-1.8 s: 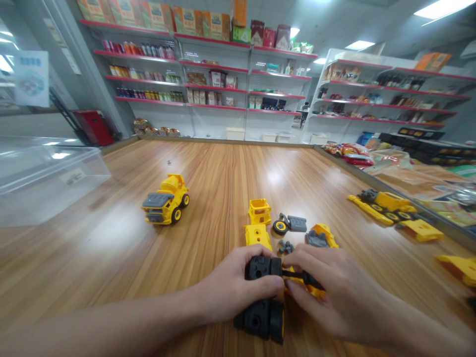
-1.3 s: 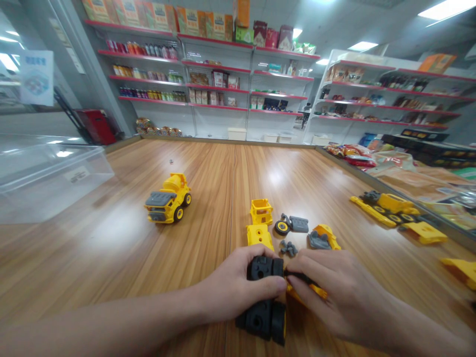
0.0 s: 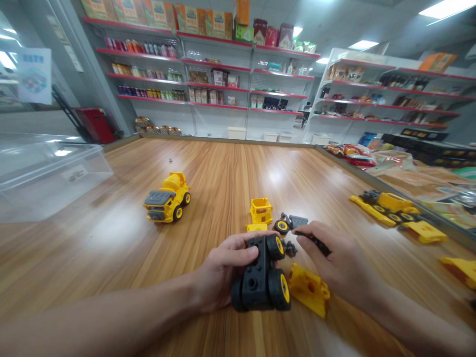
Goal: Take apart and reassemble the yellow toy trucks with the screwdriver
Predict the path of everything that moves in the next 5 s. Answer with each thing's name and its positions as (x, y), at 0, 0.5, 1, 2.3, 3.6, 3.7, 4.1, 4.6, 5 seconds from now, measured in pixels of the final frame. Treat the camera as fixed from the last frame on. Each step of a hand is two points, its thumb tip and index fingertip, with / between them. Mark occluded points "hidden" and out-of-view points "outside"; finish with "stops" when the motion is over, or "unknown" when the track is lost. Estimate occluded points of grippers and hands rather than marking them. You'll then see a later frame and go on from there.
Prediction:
black toy truck chassis: (257, 275) (273, 274) (278, 285) (290, 305) (282, 317) (280, 322) (280, 312) (272, 298) (268, 295)
black and orange screwdriver: (316, 241) (302, 237) hidden (325, 258) (310, 278) (309, 282) (307, 275) stops
black wheel with yellow hub: (282, 227) (284, 230) hidden (289, 254) (288, 283) (287, 287) (288, 278) (285, 268) (283, 267)
left hand: (262, 253)/(280, 238) (262, 262)/(288, 247) (262, 260)/(274, 248) (277, 267)/(287, 285) (295, 313)/(293, 297) (294, 318)/(292, 302) (292, 302)/(278, 271) (271, 276)/(274, 273) (265, 271)/(267, 274)

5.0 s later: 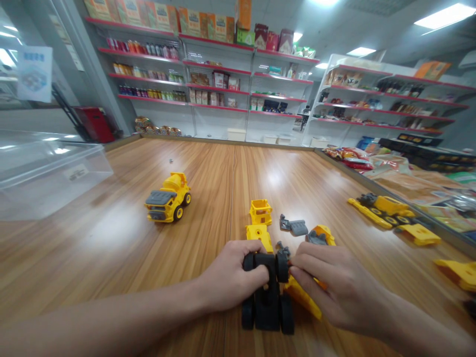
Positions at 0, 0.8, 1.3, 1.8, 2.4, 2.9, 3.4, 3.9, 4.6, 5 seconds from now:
black toy truck chassis: (267, 295) (267, 299) (269, 296) (266, 302) (262, 252) (258, 260) (250, 265) (257, 274) (258, 303) (258, 308)
black and orange screwdriver: (305, 272) (306, 277) (306, 274) (310, 260) (315, 246) (318, 228) (325, 222) (316, 243) (333, 222) (317, 235)
black wheel with yellow hub: (283, 267) (284, 276) (283, 270) (283, 275) (245, 229) hidden hidden hidden hidden hidden
gray cab seat insert: (316, 238) (316, 238) (316, 238) (316, 238) (316, 238) (316, 238) (316, 238) (309, 242) (307, 241) (304, 239)
left hand: (265, 271)/(267, 274) (265, 279)/(264, 281) (266, 275)/(264, 278) (267, 275)/(264, 282) (257, 244)/(266, 219) (266, 247)/(281, 262) (253, 223)/(283, 261) (258, 230)/(293, 261) (269, 324)/(294, 284) (269, 323)/(295, 269)
right hand: (299, 273)/(301, 285) (301, 281)/(301, 288) (298, 275)/(294, 282) (298, 279)/(298, 291) (303, 245)/(303, 250) (310, 228)/(309, 228) (313, 224)/(315, 228) (308, 248)/(306, 246) (323, 219)/(326, 225) (301, 240)/(313, 241)

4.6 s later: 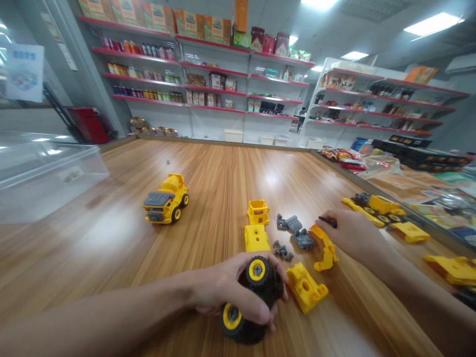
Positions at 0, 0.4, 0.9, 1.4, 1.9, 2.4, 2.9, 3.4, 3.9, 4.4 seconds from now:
black toy truck chassis: (257, 299) (256, 304) (267, 307) (267, 321) stops
black and orange screwdriver: (328, 221) (313, 234) (310, 237) (311, 237) (310, 244) (314, 255) (311, 256) (312, 270) (311, 265) (319, 244)
yellow truck cab: (258, 212) (258, 212) (258, 212) (259, 212) (249, 211) (262, 238) (270, 237) (269, 244) (270, 251) (270, 240)
gray cab seat insert: (303, 240) (300, 238) (301, 237) (304, 234) (294, 235) (291, 246) (293, 244) (288, 252) (286, 261) (292, 234)
left hand: (266, 319)/(290, 281) (267, 318)/(292, 266) (262, 286)/(271, 252) (249, 228)/(259, 205) (246, 216)/(248, 215) (254, 224)/(260, 233) (263, 240)/(273, 242) (264, 242)/(272, 246) (265, 247)/(273, 254) (261, 254)/(270, 248)
right hand: (319, 218)/(321, 224) (298, 238)/(309, 240) (298, 240)/(306, 238) (303, 237)/(305, 235) (295, 242)/(291, 229) (293, 253)/(289, 236) (300, 250)/(289, 235) (298, 264)/(289, 241) (294, 264)/(286, 254) (299, 242)/(297, 230)

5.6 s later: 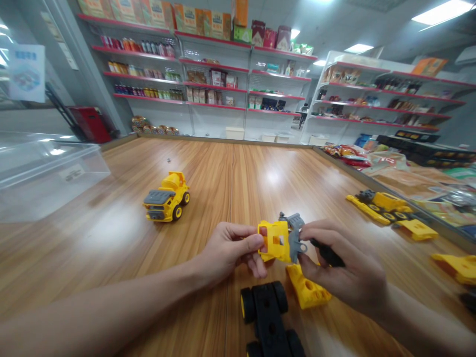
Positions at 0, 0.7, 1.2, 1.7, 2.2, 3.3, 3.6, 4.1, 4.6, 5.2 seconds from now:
black and orange screwdriver: (325, 252) (311, 259) (311, 249) (323, 233) (304, 228) (295, 237) (296, 237) (315, 228) (315, 261) (306, 259)
yellow truck cab: (274, 241) (280, 251) (275, 240) (259, 229) (261, 235) (261, 237) (260, 237) (262, 238) (270, 258) (270, 260)
gray cab seat insert: (295, 244) (285, 253) (281, 233) (262, 227) (263, 238) (263, 239) (263, 239) (265, 240) hidden hidden
small gray grille plate: (283, 222) (283, 222) (283, 222) (283, 222) (283, 222) (279, 231) (280, 233) (286, 226) (278, 263) (272, 269)
left hand: (266, 238)/(266, 253) (273, 253)/(272, 252) (271, 256)/(270, 227) (266, 237)/(266, 225) (270, 245)/(268, 224) (262, 242)/(266, 223) (264, 243)/(265, 223) (262, 244)/(267, 223) (258, 262)/(283, 235) (265, 262)/(278, 250)
right hand: (304, 250)/(301, 239) (290, 257)/(285, 248) (285, 246)/(286, 241) (305, 230)/(297, 225) (300, 227)/(295, 221) (291, 237)/(285, 237) (291, 237)/(287, 239) (298, 224)/(296, 221) (292, 257)/(280, 255) (277, 259)/(273, 260)

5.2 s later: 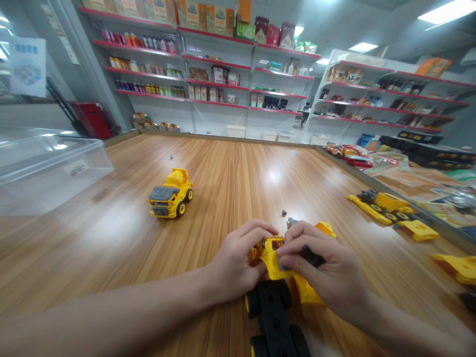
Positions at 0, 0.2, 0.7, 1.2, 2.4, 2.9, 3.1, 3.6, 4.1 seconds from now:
black and orange screwdriver: (311, 256) (310, 258) (310, 241) (311, 246) (309, 228) (314, 253) (315, 253) (311, 254) (308, 255)
yellow truck cab: (274, 257) (274, 256) (269, 242) stops
small gray grille plate: (283, 263) (281, 261) (273, 244) (272, 244) (279, 243) stops
left hand: (269, 259)/(283, 246) (269, 258)/(281, 247) (268, 244)/(273, 231) (266, 245)/(272, 230) (269, 251)/(276, 232) (266, 247)/(274, 232) (264, 248)/(273, 235) (254, 248)/(272, 235) (256, 246)/(274, 237)
right hand: (282, 255)/(278, 256) (282, 255)/(278, 253) (296, 241)/(292, 244) (297, 251)/(297, 253) (309, 234)/(297, 239) (303, 252)/(293, 244) (304, 253)/(291, 245) (298, 254)/(288, 248) (296, 255)/(287, 253)

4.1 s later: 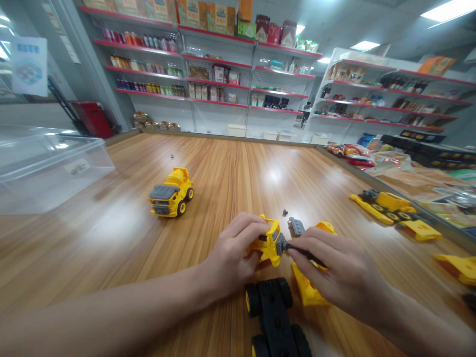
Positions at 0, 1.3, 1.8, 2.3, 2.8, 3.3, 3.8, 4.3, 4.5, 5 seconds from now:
black and orange screwdriver: (309, 255) (309, 261) (306, 262) (308, 261) (309, 263) (296, 258) (309, 268) (327, 229) (318, 227) (312, 237)
yellow truck cab: (271, 242) (273, 243) (273, 243) (273, 244) (274, 245) (274, 246) (275, 246) (270, 237) (265, 228) (263, 217)
small gray grille plate: (280, 244) (281, 247) (282, 247) (282, 249) (282, 250) (283, 251) (282, 251) (279, 242) (268, 228) (267, 212)
small gray screw: (283, 245) (284, 248) (284, 248) (284, 251) (285, 251) (286, 252) (284, 252) (280, 242) (270, 228) (268, 211)
left hand: (257, 246)/(276, 236) (261, 246)/(279, 241) (260, 246)/(278, 241) (258, 250)/(278, 243) (261, 249)/(280, 246) (260, 251)/(280, 246) (261, 248)/(282, 245) (261, 241)/(269, 230) (267, 237)/(263, 224) (262, 240)/(271, 215)
right hand: (298, 255)/(288, 252) (294, 256)/(293, 264) (295, 258)/(292, 264) (295, 258)/(290, 259) (292, 256)/(295, 271) (296, 262)/(294, 272) (292, 259)/(299, 276) (312, 226)/(310, 235) (307, 228)/(305, 223) (304, 237)/(296, 232)

